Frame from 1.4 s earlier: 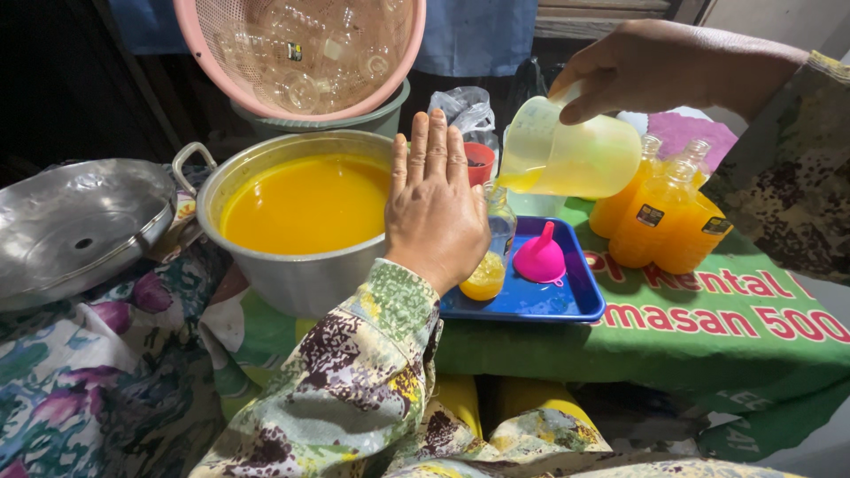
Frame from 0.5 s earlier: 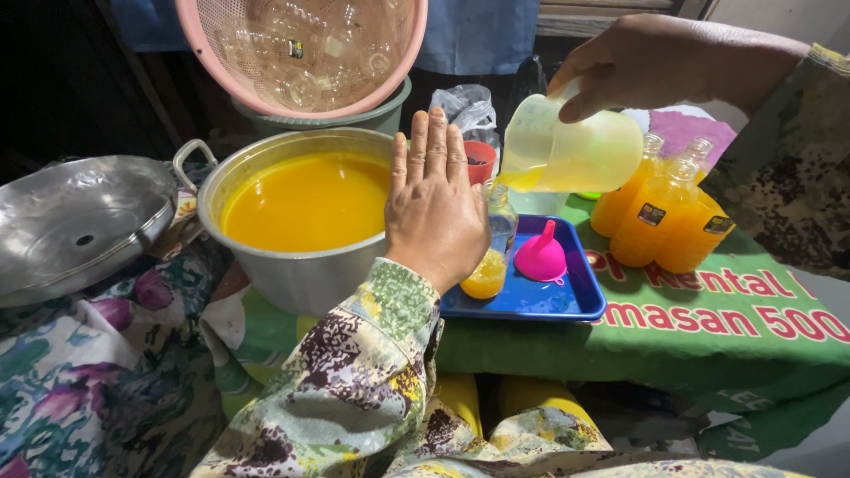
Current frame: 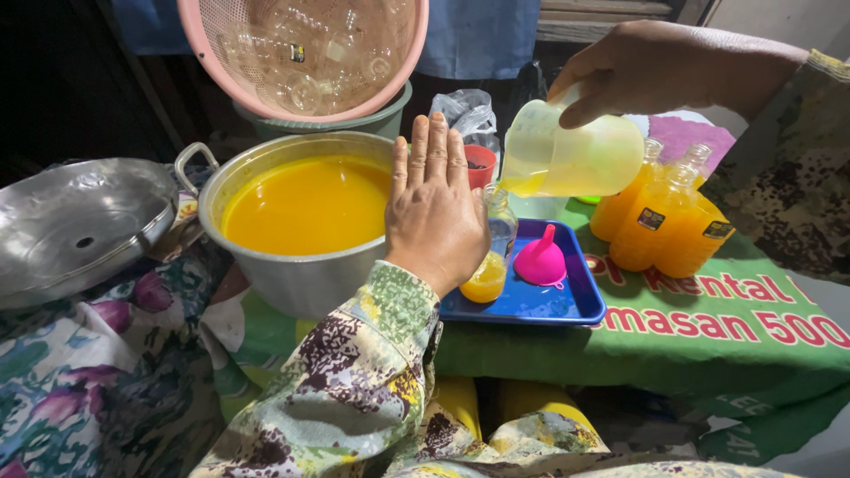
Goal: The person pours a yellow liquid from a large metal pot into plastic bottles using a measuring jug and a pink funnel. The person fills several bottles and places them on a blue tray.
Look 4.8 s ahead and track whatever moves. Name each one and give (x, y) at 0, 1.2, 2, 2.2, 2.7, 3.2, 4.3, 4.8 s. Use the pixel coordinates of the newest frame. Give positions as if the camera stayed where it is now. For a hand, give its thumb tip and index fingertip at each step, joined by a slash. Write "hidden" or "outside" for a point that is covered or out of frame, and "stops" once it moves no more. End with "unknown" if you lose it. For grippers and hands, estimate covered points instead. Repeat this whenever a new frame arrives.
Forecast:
translucent plastic measuring jug: (572, 151) (572, 149) (571, 146) (571, 145) (567, 142) (563, 144) (403, 85) (338, 171)
right hand: (569, 123)/(558, 97) (568, 123)/(555, 97) (567, 122)/(555, 94) (564, 123)/(554, 94) (563, 120)/(549, 92) (562, 122)/(546, 94) (500, 139)/(497, 127) (659, 143)/(613, 150)

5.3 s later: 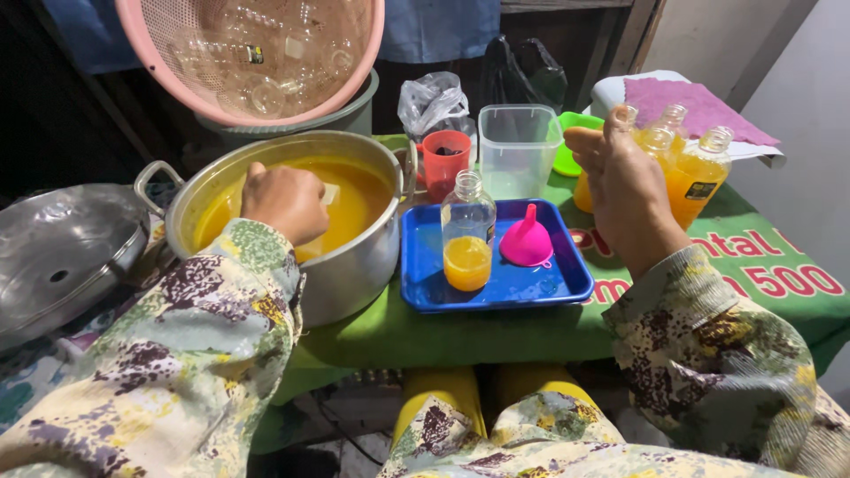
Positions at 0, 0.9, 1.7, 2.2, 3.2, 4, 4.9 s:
translucent plastic measuring jug: (305, 219) (336, 164) (375, 159) (390, 158) (400, 159) stops
left hand: (314, 208)/(318, 209) (307, 109)/(306, 114) (367, 87)/(362, 96) (385, 92)/(377, 100) (403, 96)/(393, 104) stops
right hand: (622, 114)/(570, 137) (474, 227)/(497, 182) (465, 244)/(487, 201) (465, 246)/(485, 202) (461, 248)/(486, 202) stops

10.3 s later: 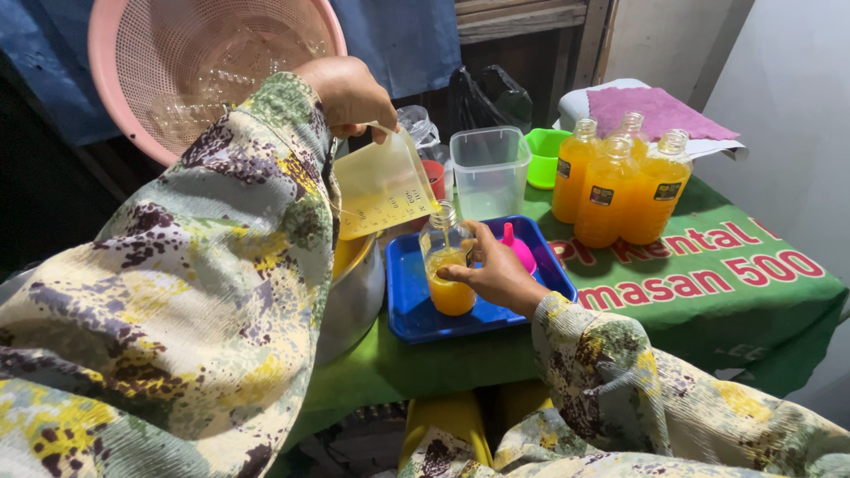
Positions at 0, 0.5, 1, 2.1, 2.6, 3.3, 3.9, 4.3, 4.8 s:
translucent plastic measuring jug: (381, 185) (386, 182) (388, 177) (392, 178) (394, 176) (400, 171) (403, 170) (408, 172) (414, 172)
left hand: (381, 136)/(369, 140) (387, 134)/(371, 136) (389, 131)/(369, 131) (395, 133)/(381, 132) (401, 132)/(392, 132) (405, 128)/(400, 131) (409, 128)/(408, 133) (408, 127)/(410, 134) (421, 124)/(416, 130)
right hand: (441, 272)/(463, 222) (446, 256)/(486, 190) (499, 205)/(538, 130) (493, 200)/(529, 132) (492, 199)/(529, 132) (493, 202)/(527, 135) stops

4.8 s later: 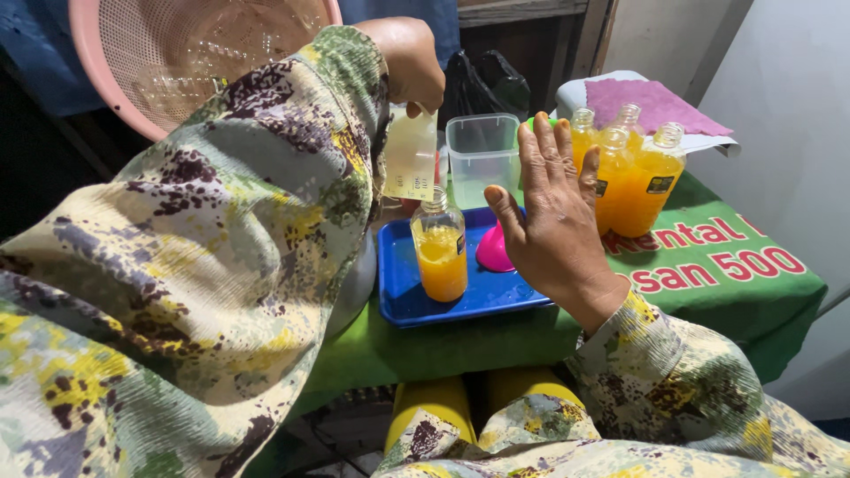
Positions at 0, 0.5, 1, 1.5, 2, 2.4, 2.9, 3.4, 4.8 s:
translucent plastic measuring jug: (409, 155) (374, 154) (323, 145) (248, 209) (273, 248) (282, 237) (306, 197) (344, 174) (357, 179)
left hand: (418, 106)/(413, 112) (384, 101)/(375, 109) (290, 94)/(294, 95) (255, 197)/(248, 190) (283, 229)/(275, 225) (258, 188)/(249, 203) (274, 131)/(275, 140) (321, 105)/(318, 117) (354, 108)/(341, 121)
right hand: (491, 191)/(527, 126) (503, 206)/(538, 152) (501, 211)/(533, 162) (494, 210)/(524, 164) (494, 211)/(521, 171) (492, 216)/(519, 174) (493, 214)/(519, 173) (496, 214)/(522, 173) (498, 217)/(526, 175)

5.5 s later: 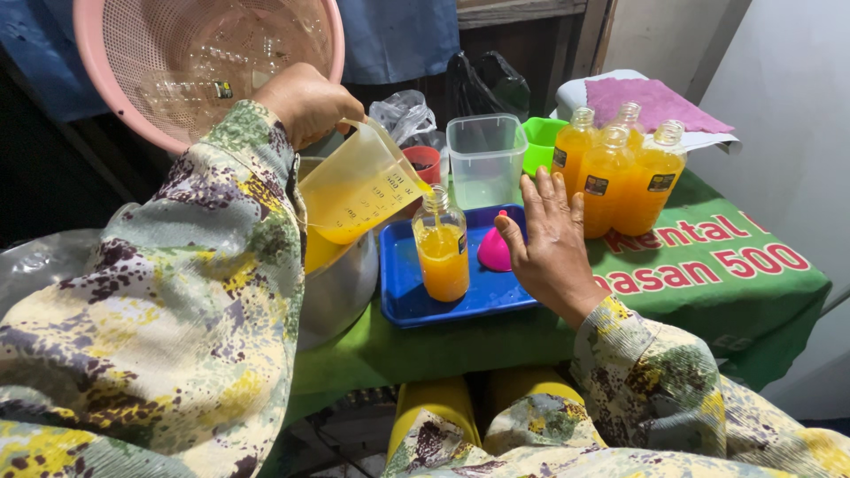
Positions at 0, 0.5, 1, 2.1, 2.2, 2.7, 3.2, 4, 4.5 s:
left hand: (360, 114)/(344, 127) (362, 113)/(346, 125) (361, 112)/(345, 124) (363, 112)/(347, 122) (365, 113)/(348, 121) (370, 110)/(352, 119) (372, 111)/(354, 115) (374, 110)/(359, 110) (375, 110)/(360, 110)

